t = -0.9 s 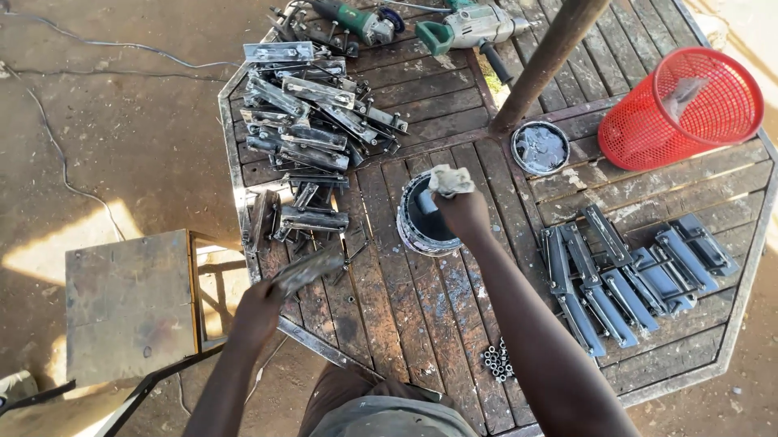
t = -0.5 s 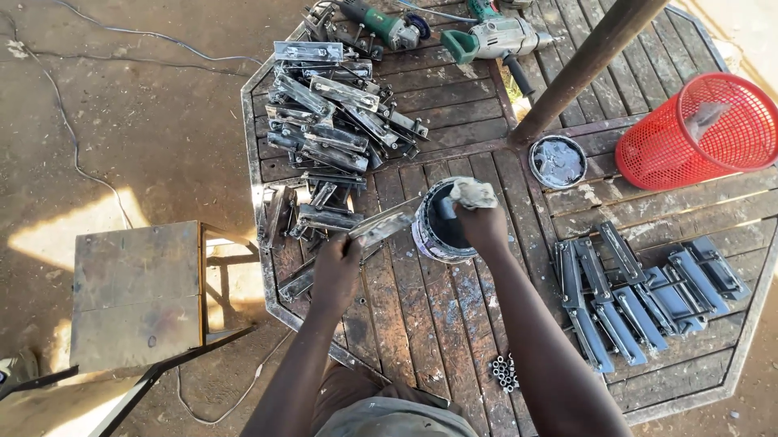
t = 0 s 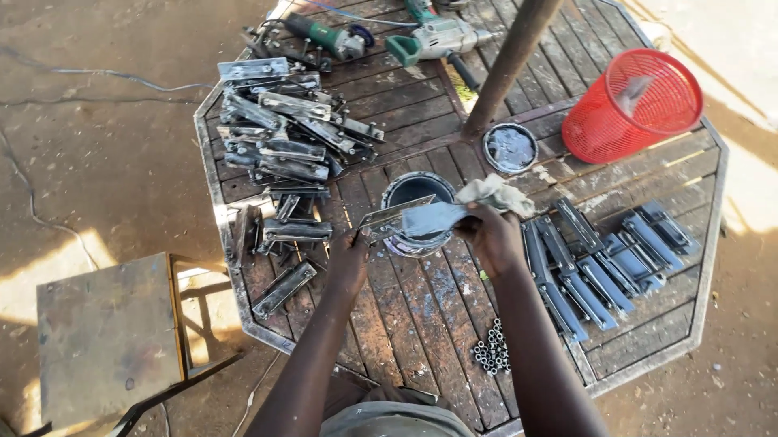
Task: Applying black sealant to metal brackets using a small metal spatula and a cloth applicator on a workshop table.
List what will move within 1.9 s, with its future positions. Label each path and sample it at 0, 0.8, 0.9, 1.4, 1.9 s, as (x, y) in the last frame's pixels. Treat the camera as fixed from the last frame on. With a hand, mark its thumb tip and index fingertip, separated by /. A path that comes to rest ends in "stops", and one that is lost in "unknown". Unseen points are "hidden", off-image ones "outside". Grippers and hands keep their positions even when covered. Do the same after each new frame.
long metal bracket: (394, 220) (419, 217) stops
spatula-like applicator with cloth: (477, 203) (523, 203) (513, 205) (537, 206) (508, 224)
left hand: (361, 231)/(371, 240) (385, 225)/(391, 231) (389, 224)/(391, 227) (387, 224)/(391, 230) (390, 217)/(394, 224)
right hand: (466, 201)/(471, 206) (513, 202)/(516, 207) (505, 204)/(507, 207) (530, 206)/(534, 210) (481, 233)/(485, 224)

